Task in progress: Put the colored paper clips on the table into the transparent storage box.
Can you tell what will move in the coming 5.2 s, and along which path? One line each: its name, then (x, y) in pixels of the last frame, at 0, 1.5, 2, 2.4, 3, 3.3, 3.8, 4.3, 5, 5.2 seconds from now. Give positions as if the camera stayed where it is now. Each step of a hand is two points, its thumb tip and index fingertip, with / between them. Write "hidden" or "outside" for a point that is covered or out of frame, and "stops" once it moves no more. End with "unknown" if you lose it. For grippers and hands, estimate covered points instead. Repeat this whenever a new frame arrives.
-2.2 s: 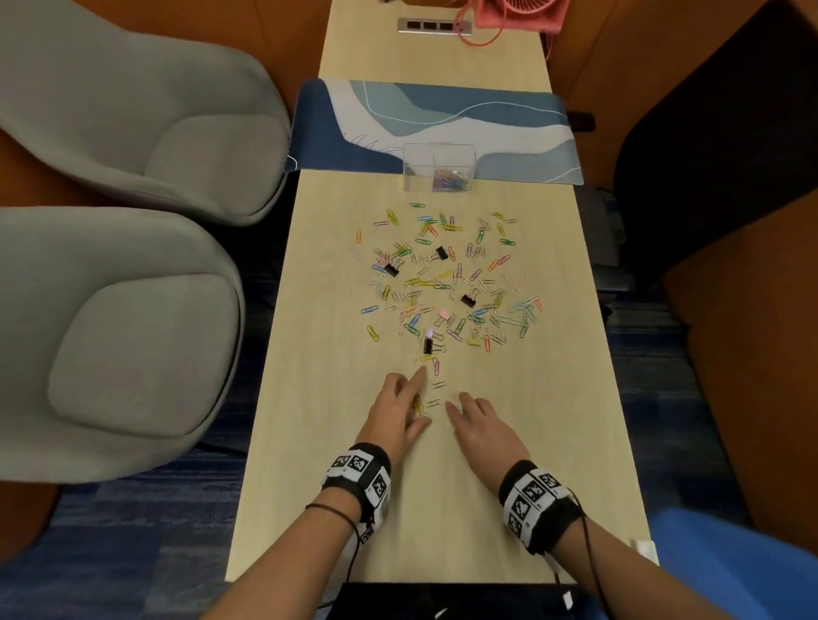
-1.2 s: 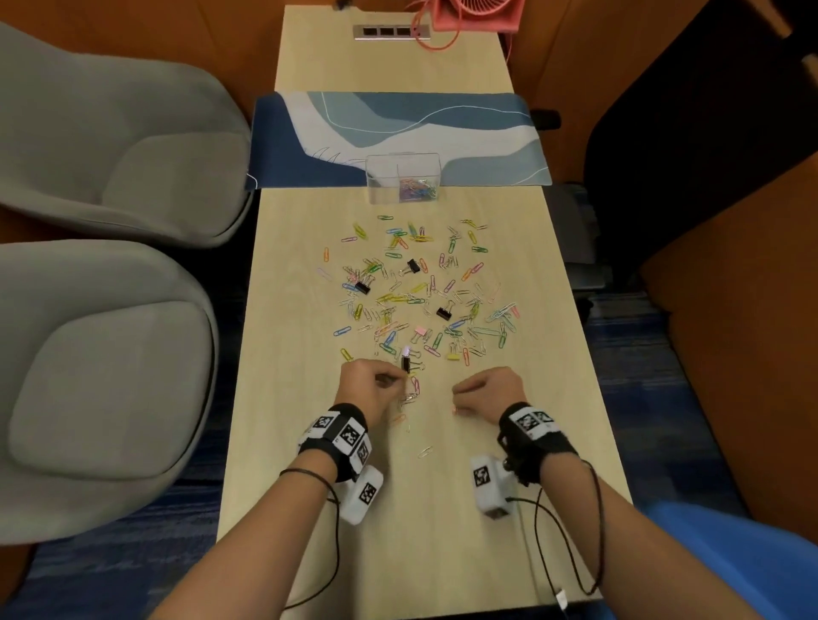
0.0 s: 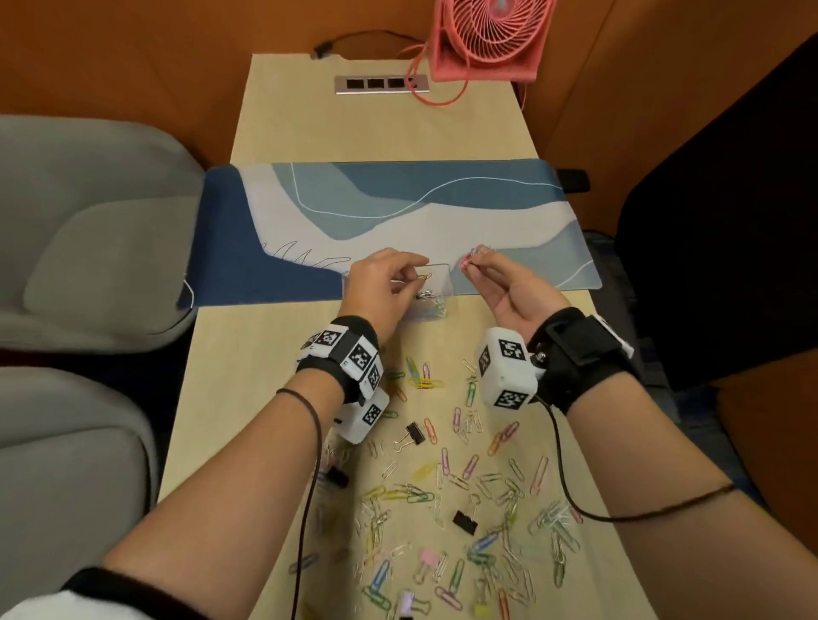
bunch of colored paper clips: hidden hidden hidden outside outside outside outside outside (410, 258) (417, 266)
bunch of colored paper clips: hidden hidden (533, 605) outside outside outside outside outside (487, 262) (473, 250)
left hand: (419, 281)/(427, 264) (367, 553)/(376, 528) outside outside outside outside outside outside (412, 242)/(411, 239) (419, 262)/(418, 257)
right hand: (475, 257)/(475, 253) (536, 477)/(521, 451) outside/(547, 586) outside outside outside outside outside (504, 254)/(497, 256) (490, 245)/(486, 246)

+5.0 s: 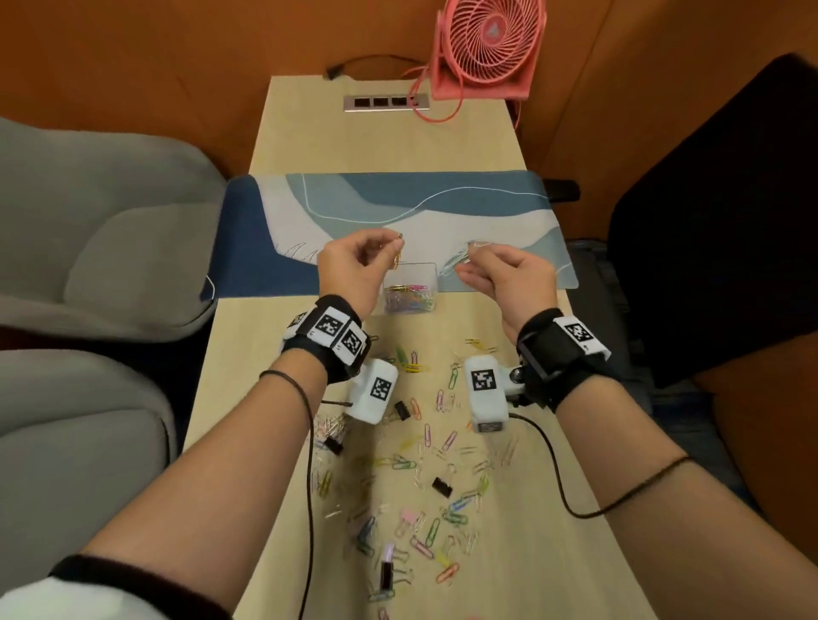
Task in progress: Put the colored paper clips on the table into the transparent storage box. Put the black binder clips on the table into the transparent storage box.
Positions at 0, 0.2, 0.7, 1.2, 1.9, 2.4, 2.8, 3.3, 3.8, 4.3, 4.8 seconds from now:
black binder clip: (387, 575) (387, 575) (387, 575) (387, 575) (387, 575) (383, 586) (419, 558) (524, 535) (523, 537) stops
black binder clip: (442, 487) (442, 487) (442, 487) (442, 487) (442, 487) (442, 487) (442, 487) (442, 487) (442, 487) (443, 492) (542, 534)
yellow binder clip: hidden hidden hidden hidden hidden (437, 583) (492, 549) (557, 583) (558, 588) (560, 594) (562, 599)
bunch of colored paper clips: (396, 254) (405, 262) (410, 281) hidden hidden hidden hidden hidden hidden hidden hidden
bunch of colored paper clips: (460, 258) (452, 249) (430, 265) (409, 289) hidden hidden hidden hidden hidden hidden hidden
left hand: (398, 241)/(398, 239) (407, 259)/(406, 255) (406, 277)/(410, 273) (386, 333)/(394, 321) (389, 599)/(390, 558) (382, 604)/(382, 597) (427, 581)/(423, 559) (524, 549)/(525, 538) (400, 533)/(389, 514) (391, 555)/(384, 556) (453, 574)/(457, 567)
right hand: (473, 252)/(470, 254) (465, 245)/(464, 245) (433, 262)/(431, 260) (416, 281)/(406, 271) (449, 583)/(442, 552) (440, 603)/(441, 593) (491, 571)/(498, 566) (564, 599)/(562, 600) (465, 505)/(458, 483) (445, 500)/(443, 486) (544, 543)/(550, 518)

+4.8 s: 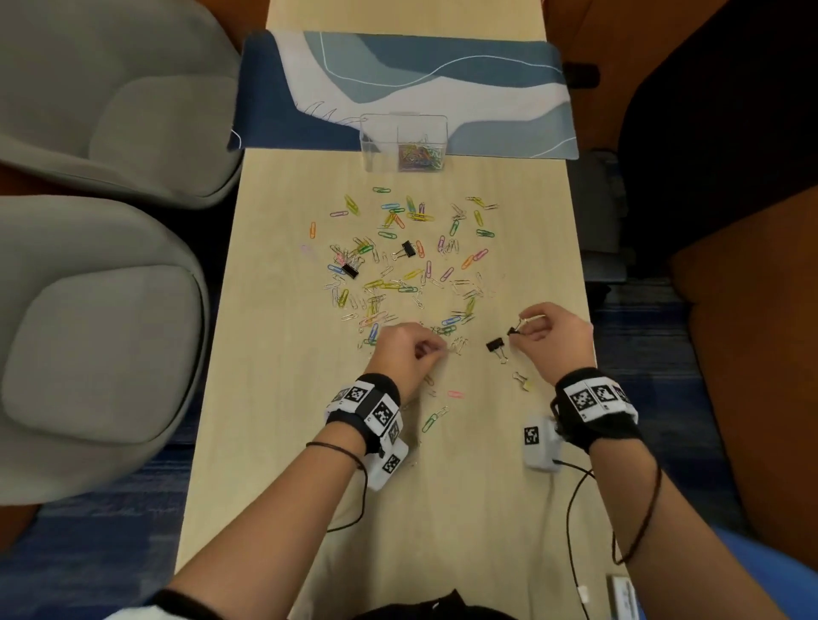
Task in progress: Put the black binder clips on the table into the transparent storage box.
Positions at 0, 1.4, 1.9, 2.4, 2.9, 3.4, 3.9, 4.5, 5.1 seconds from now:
black binder clip: (514, 332) (533, 358) stops
bunch of colored paper clips: hidden hidden hidden (391, 383) (397, 407) (396, 404) (383, 397) (364, 371) (412, 112)
bunch of colored paper clips: hidden hidden hidden (446, 332) (444, 372) (425, 403) (415, 408) (426, 378) (473, 136)
left hand: (442, 354)/(446, 350) (383, 346)/(391, 323) (382, 352)/(393, 348) (375, 365)/(387, 345) (392, 411)/(390, 380) (386, 408)/(391, 399) (374, 392)/(385, 381) (366, 376)/(365, 368) (415, 116)/(409, 107)
right hand: (515, 338)/(522, 320) (426, 341)/(419, 339) (528, 367)/(526, 364) (457, 364)/(444, 345) (463, 382)/(442, 358) (426, 421)/(426, 393) (450, 452)/(433, 448) (434, 382)/(424, 380) (474, 139)/(472, 135)

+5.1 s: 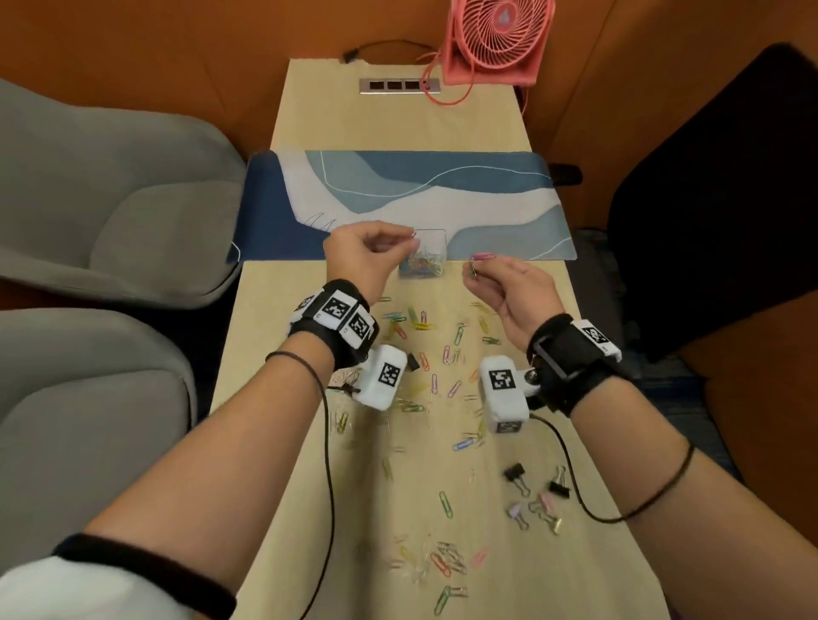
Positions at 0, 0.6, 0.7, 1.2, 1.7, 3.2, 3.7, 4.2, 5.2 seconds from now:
bunch of colored paper clips: (477, 262) (435, 221) (431, 225) (424, 232) (409, 250) hidden hidden hidden hidden
bunch of colored paper clips: hidden hidden hidden hidden hidden (403, 558) (389, 553) (378, 538) (410, 206)
bunch of colored paper clips: hidden hidden hidden hidden hidden (424, 564) (425, 555) (440, 538) (470, 215)
left hand: (416, 244)/(410, 235) (426, 231)/(423, 220) (429, 234)/(426, 225) (405, 236)/(412, 229) (381, 315)/(399, 293) (395, 568)/(401, 562) (385, 559)/(390, 552) (375, 539)/(381, 527) (407, 206)/(413, 203)
right hand: (478, 266)/(476, 262) (439, 216)/(433, 214) (436, 221)/(428, 218) (428, 231)/(420, 230) (432, 255)/(413, 250) (424, 583)/(432, 540) (451, 572)/(438, 561) (444, 557)/(437, 551) (472, 223)/(476, 213)

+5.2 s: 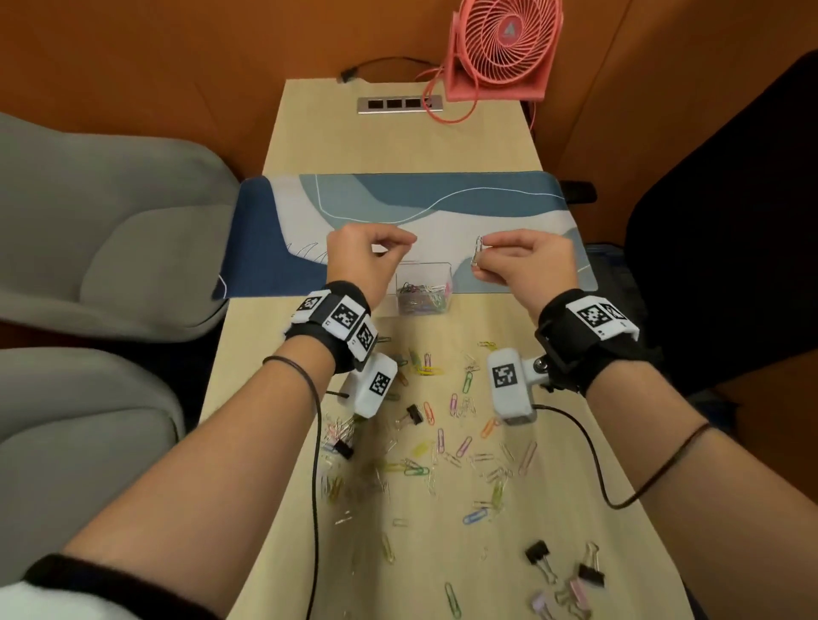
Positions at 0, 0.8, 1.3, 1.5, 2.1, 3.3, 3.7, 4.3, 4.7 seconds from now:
bunch of colored paper clips: (409, 243) (433, 282) hidden hidden hidden hidden hidden hidden hidden
bunch of colored paper clips: (478, 252) (453, 254) (409, 287) hidden hidden hidden hidden hidden hidden
bunch of colored paper clips: hidden hidden hidden hidden outside outside outside outside (367, 430)
bunch of colored paper clips: hidden hidden hidden hidden outside outside outside outside (492, 403)
left hand: (406, 243)/(412, 239) (433, 272)/(428, 281) (405, 330)/(409, 307) (409, 420)/(423, 408) outside outside outside outside (364, 442)/(356, 442)
right hand: (481, 262)/(484, 249) (460, 262)/(453, 249) (431, 285)/(419, 288) (454, 352)/(441, 349) outside outside outside outside (497, 412)/(498, 402)

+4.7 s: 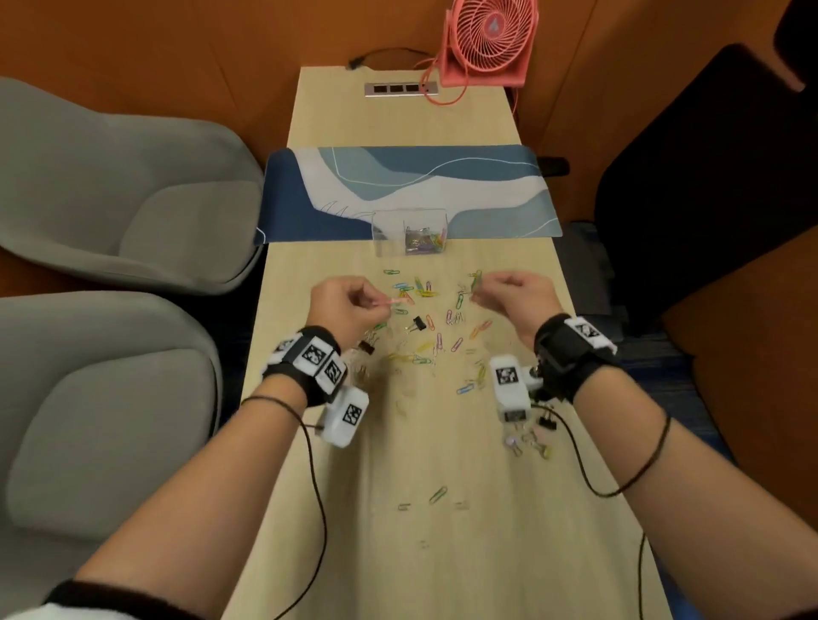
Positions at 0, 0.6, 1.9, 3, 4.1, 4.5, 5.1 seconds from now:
bunch of colored paper clips: (391, 303) (419, 212) hidden hidden hidden hidden hidden
bunch of colored paper clips: (476, 284) (460, 194) (435, 236) hidden hidden hidden hidden
left hand: (389, 310)/(384, 309) (420, 219)/(421, 214) (378, 300)/(395, 287) (360, 528)/(355, 484) (406, 515)/(416, 491) (393, 530)/(403, 508) (397, 539)/(407, 522)
right hand: (479, 288)/(479, 282) (462, 198)/(464, 194) (444, 247)/(436, 246) (479, 523)/(455, 489) (435, 578)/(419, 523) (456, 587)/(433, 540) (466, 605)/(449, 581)

